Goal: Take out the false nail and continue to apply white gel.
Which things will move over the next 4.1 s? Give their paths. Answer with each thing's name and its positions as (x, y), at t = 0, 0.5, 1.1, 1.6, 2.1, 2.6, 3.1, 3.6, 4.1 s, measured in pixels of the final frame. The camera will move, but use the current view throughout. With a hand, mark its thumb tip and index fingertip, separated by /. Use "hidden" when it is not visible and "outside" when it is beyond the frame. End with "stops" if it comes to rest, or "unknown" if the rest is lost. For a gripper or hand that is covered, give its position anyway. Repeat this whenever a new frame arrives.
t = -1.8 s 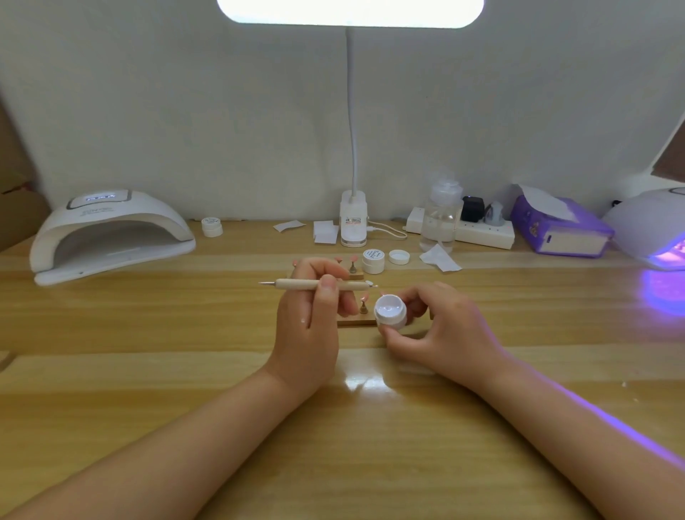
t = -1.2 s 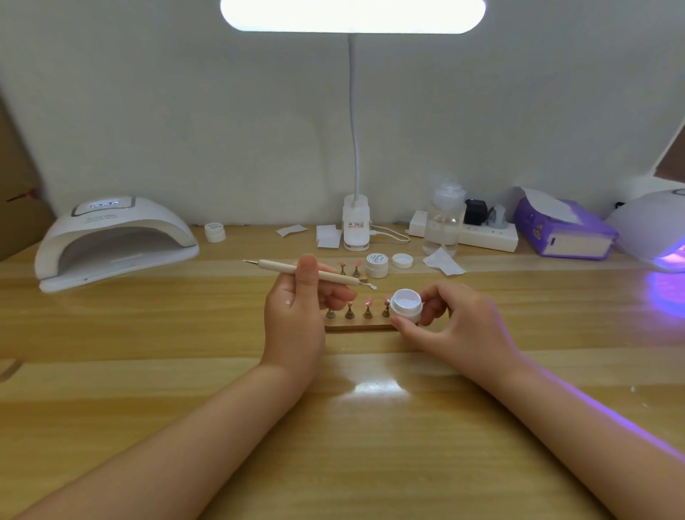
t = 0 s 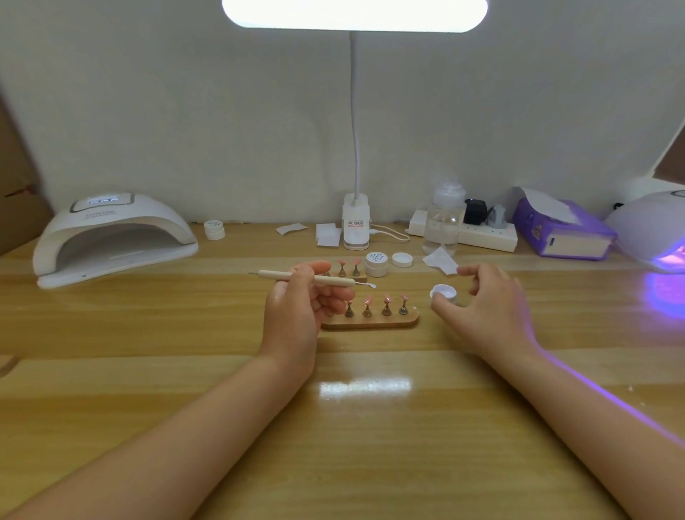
white dotting pen: (310, 279) (312, 279) (317, 279) (340, 295) (344, 299) stops
left hand: (309, 268)/(331, 266) (313, 269)/(336, 269) (316, 266)/(345, 269) (371, 284)/(378, 287) (374, 288)/(384, 291) stops
right hand: (437, 292)/(456, 271) (405, 302)/(399, 296) (400, 310)/(394, 309) (393, 308)/(389, 305) stops

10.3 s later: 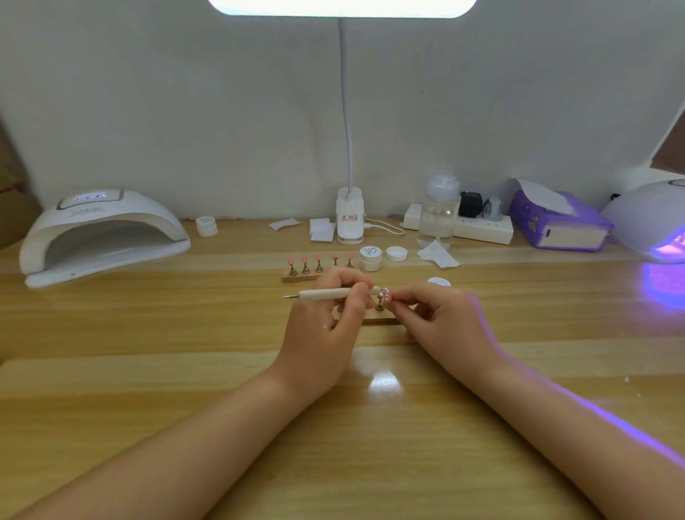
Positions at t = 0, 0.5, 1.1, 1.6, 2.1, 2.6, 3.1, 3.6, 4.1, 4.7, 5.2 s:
pink false nail on metal holder: (385, 296) (386, 296) (386, 296) (386, 296) (387, 296) (387, 294) (387, 295) (387, 294) (391, 291) (399, 297) (400, 300)
left hand: (367, 281)/(378, 285) (366, 281)/(379, 285) (358, 276)/(371, 277) (367, 283)/(378, 287) (366, 282)/(380, 288) (360, 278)/(373, 278) (363, 283)/(376, 287) (366, 284)/(377, 288) (359, 280)/(370, 283) stops
right hand: (387, 303)/(381, 296) (387, 305)/(381, 296) (387, 304)/(381, 295) (387, 304)/(380, 297) (388, 303)/(382, 295) (388, 303)/(382, 295) (388, 303)/(382, 294) (387, 303)/(382, 296) (388, 299)/(384, 294) (397, 300)/(395, 304) (409, 296)/(420, 305)

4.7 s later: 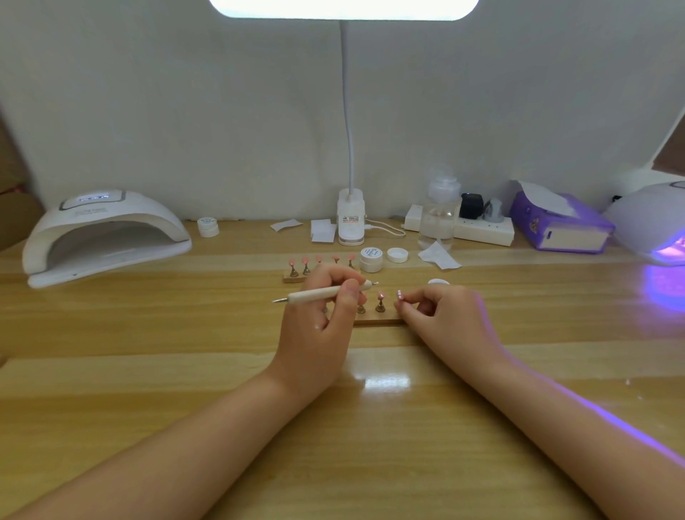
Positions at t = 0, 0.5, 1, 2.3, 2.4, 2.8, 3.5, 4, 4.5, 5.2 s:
open jar of white gel: (439, 282) (438, 287) (437, 291) (386, 310) (386, 310) (387, 308) (391, 299) (393, 295) (434, 289) (442, 285)
left hand: (356, 276)/(367, 279) (356, 278)/(367, 281) (358, 281)/(367, 282) (366, 288)/(372, 302) (368, 288)/(371, 302) (363, 283)/(371, 291) (359, 284)/(366, 281) (360, 276)/(370, 259) (357, 276)/(367, 270) (357, 276)/(367, 272)
right hand: (398, 301)/(395, 305) (409, 297)/(421, 306) (431, 297)/(456, 282) (383, 325)/(403, 302) (382, 325)/(402, 302) (383, 321)/(406, 303) (379, 314)/(404, 298) (380, 305)/(405, 295) (425, 290)/(442, 283) (411, 304)/(421, 299)

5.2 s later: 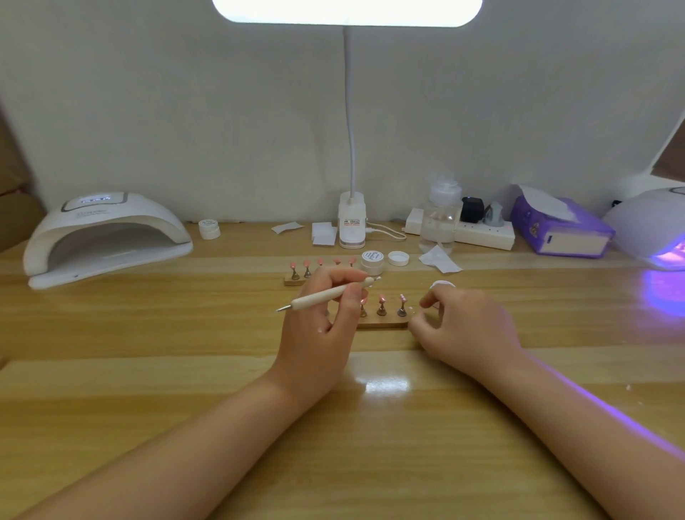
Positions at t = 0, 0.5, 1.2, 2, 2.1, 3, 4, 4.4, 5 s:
pink false nail on metal holder: (381, 307) (381, 307) (381, 307) (395, 307) (393, 307) (394, 307) (386, 303) stops
left hand: (359, 280)/(369, 276) (360, 281)/(369, 277) (357, 282)/(367, 278) (362, 285)/(373, 281) (361, 284)/(372, 281) (363, 282)/(371, 284) (362, 288)/(375, 291) stops
right hand: (412, 308)/(422, 303) (398, 316)/(399, 298) (395, 309)/(392, 295) (393, 303)/(395, 311) (393, 302)/(395, 306) (391, 317)/(388, 318) (390, 310)/(381, 307) stops

